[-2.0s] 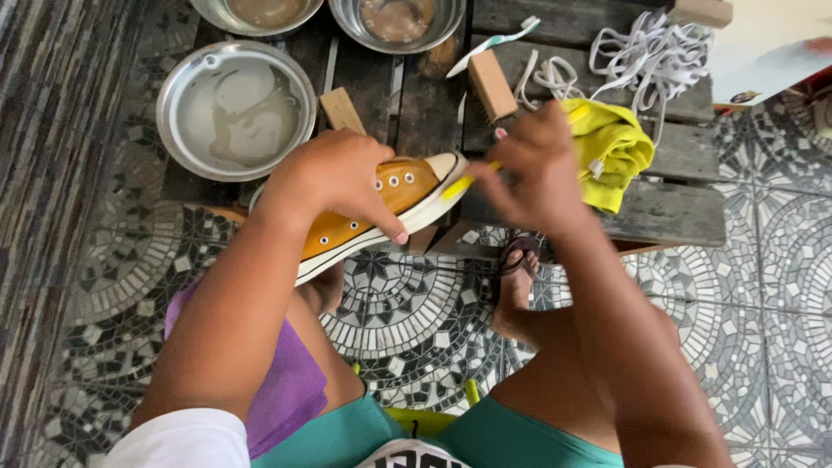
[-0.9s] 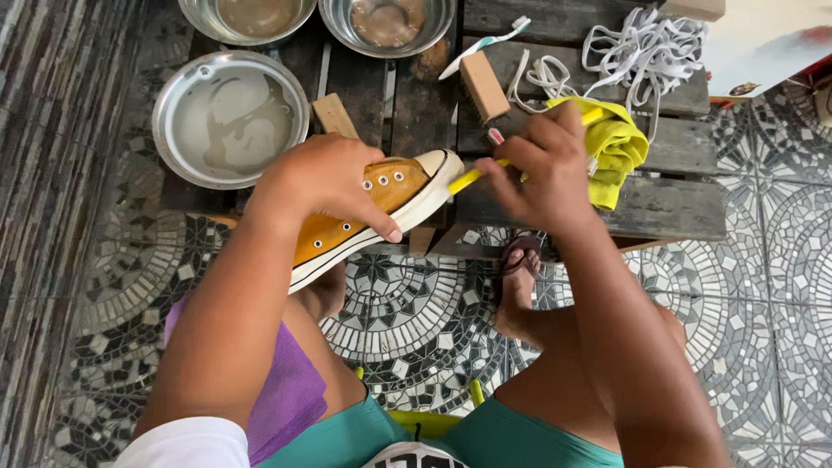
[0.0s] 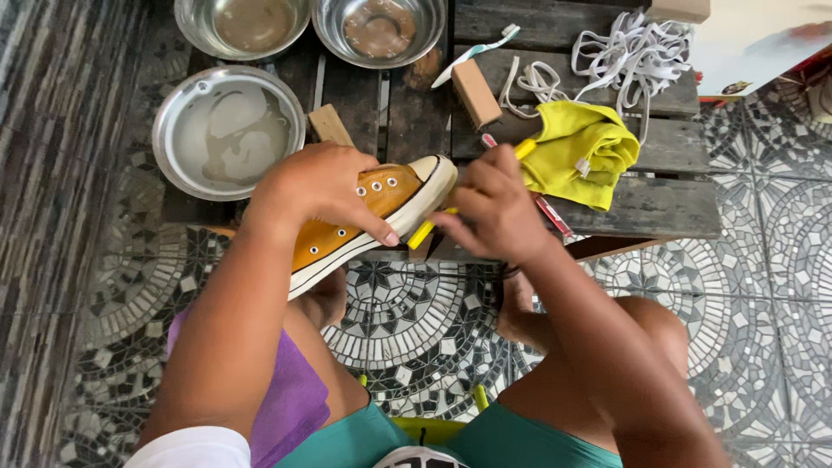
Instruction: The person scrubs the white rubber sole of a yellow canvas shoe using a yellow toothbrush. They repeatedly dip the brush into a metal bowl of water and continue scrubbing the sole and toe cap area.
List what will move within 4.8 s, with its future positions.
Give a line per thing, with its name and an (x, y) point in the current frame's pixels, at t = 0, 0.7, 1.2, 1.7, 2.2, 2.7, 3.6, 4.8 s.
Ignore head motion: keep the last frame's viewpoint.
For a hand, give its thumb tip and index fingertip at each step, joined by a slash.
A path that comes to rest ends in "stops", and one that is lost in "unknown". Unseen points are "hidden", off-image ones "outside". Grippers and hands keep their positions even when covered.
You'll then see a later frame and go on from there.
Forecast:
yellow toothbrush: (472, 195) (480, 187) (503, 157) (501, 139) (475, 153) (507, 131) (468, 187) (504, 162)
right hand: (431, 218)/(456, 209) (437, 209)/(463, 200) (448, 183)/(476, 179) (457, 157)/(485, 161) (428, 185)/(468, 185) (463, 148)/(496, 149) (416, 205)/(453, 201) (463, 175)/(491, 171)

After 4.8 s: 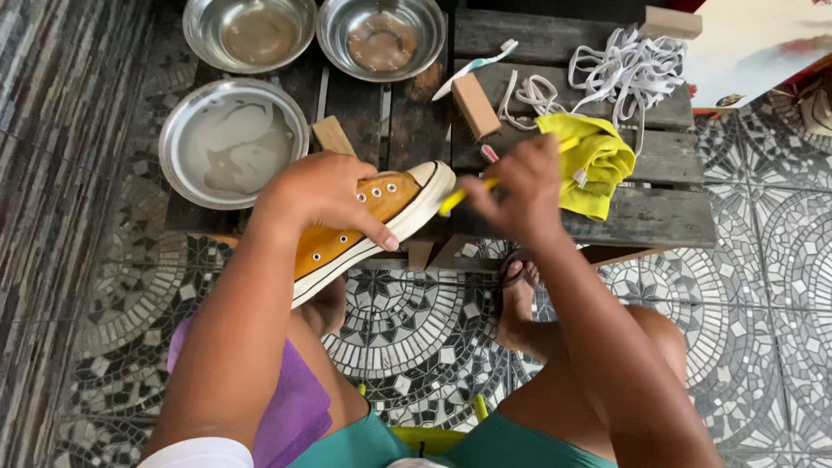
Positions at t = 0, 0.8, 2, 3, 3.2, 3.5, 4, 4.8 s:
yellow toothbrush: (502, 174) (482, 197) (512, 166) (517, 150) (481, 177) (471, 187) (510, 150) (485, 157)
right hand: (462, 186)/(488, 183) (441, 213)/(469, 206) (471, 172)/(493, 173) (473, 152)/(500, 158) (437, 191)/(465, 191) (424, 203)/(455, 203) (462, 156)/(494, 164) (443, 164)/(475, 176)

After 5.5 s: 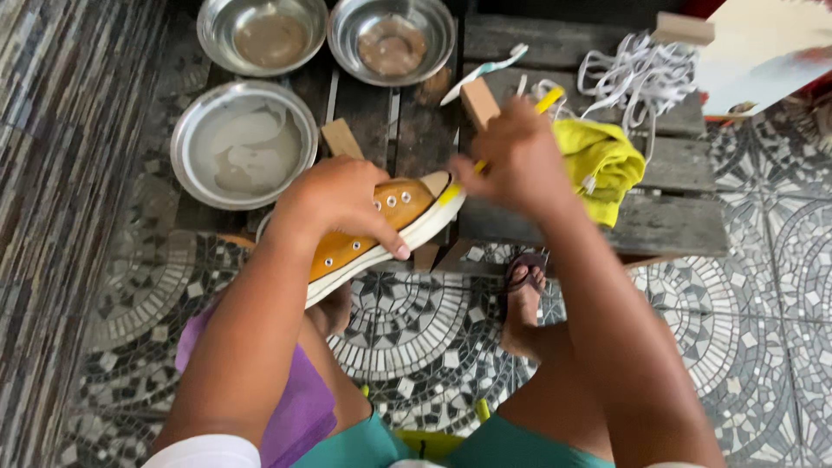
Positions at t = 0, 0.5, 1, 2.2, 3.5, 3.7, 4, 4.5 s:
yellow toothbrush: (501, 147) (482, 170) (483, 183) (521, 162) (515, 188) (494, 199) (506, 188) (502, 188)
right hand: (453, 162)/(487, 167) (435, 185)/(470, 190) (439, 193)/(467, 202) (486, 151)/(506, 170) (479, 196)/(481, 182) (461, 209)/(459, 207) (475, 195)/(471, 199) (464, 193)/(473, 195)

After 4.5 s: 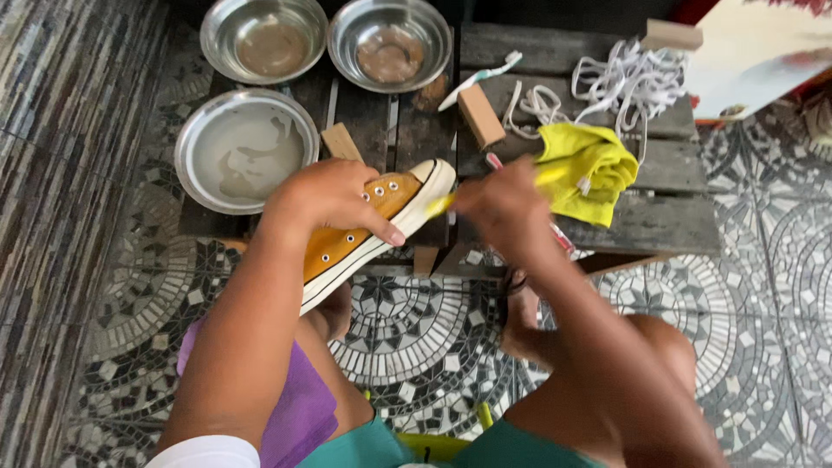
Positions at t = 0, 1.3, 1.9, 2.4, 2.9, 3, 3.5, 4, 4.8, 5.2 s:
yellow toothbrush: (498, 190) (499, 179) (489, 184) (505, 167) (512, 151) (499, 161) (497, 164) (472, 188) (480, 189) (504, 162)
right hand: (460, 195)/(470, 197) (469, 198)/(463, 206) (461, 204)/(454, 209) (466, 185)/(469, 179) (475, 168)/(476, 159) (460, 184)/(463, 190) (462, 180)/(457, 183) (447, 210)/(429, 217) (461, 192)/(446, 192) (470, 178)/(468, 183)

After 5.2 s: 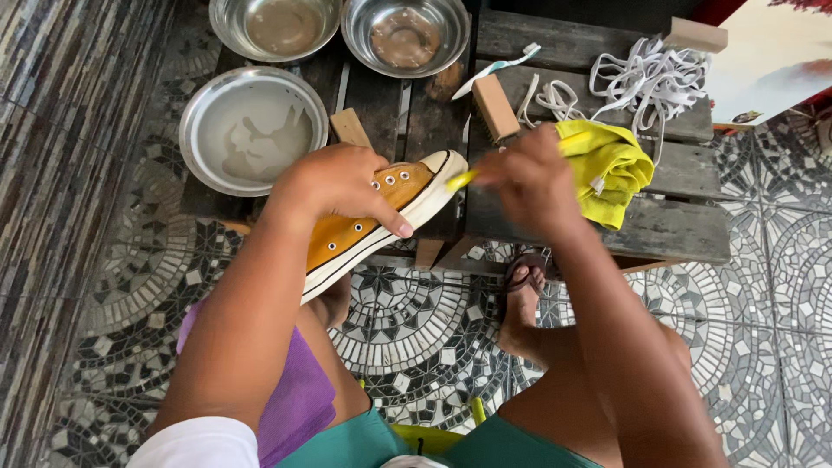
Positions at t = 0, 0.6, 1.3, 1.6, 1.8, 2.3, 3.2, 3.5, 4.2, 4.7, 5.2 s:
yellow toothbrush: (517, 156) (497, 182) (514, 162) (517, 165) (501, 177) (525, 143) (517, 143) (503, 154) (513, 149) (522, 143) (522, 139)
right hand: (481, 171)/(479, 176) (468, 200)/(461, 207) (474, 187)/(481, 176) (475, 184)/(491, 179) (458, 197)/(462, 188) (487, 158)/(481, 154) (478, 163)/(475, 163) (466, 175)/(468, 178) (469, 171)/(471, 165) (478, 159)/(478, 152) (478, 156)/(480, 148)

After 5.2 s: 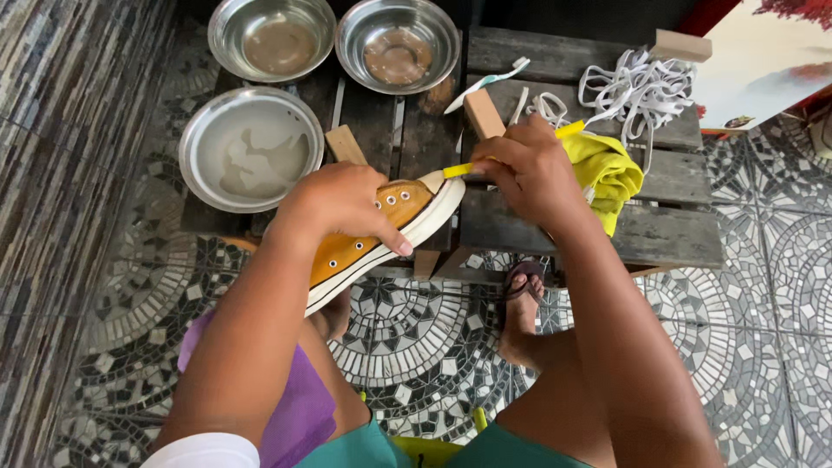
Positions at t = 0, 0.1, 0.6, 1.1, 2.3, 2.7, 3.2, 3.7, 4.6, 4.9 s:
yellow toothbrush: (514, 149) (500, 164) (518, 161) (493, 191) (508, 180) (501, 181) (454, 196) (489, 175) (468, 199) (461, 212)
left hand: (404, 258)/(377, 217) (404, 261)/(378, 219) (405, 260)/(378, 219) (402, 259)/(376, 219) (397, 262)/(375, 210) (387, 264)/(370, 203) (388, 271)/(380, 209) stops
right hand: (471, 167)/(473, 160) (461, 186)/(462, 190) (475, 177)/(476, 171) (454, 206)/(452, 205) (464, 196)/(467, 185) (454, 190)/(452, 193) (409, 220)/(417, 220) (450, 198)/(447, 192) (428, 226)/(420, 224) (415, 235)/(421, 231)

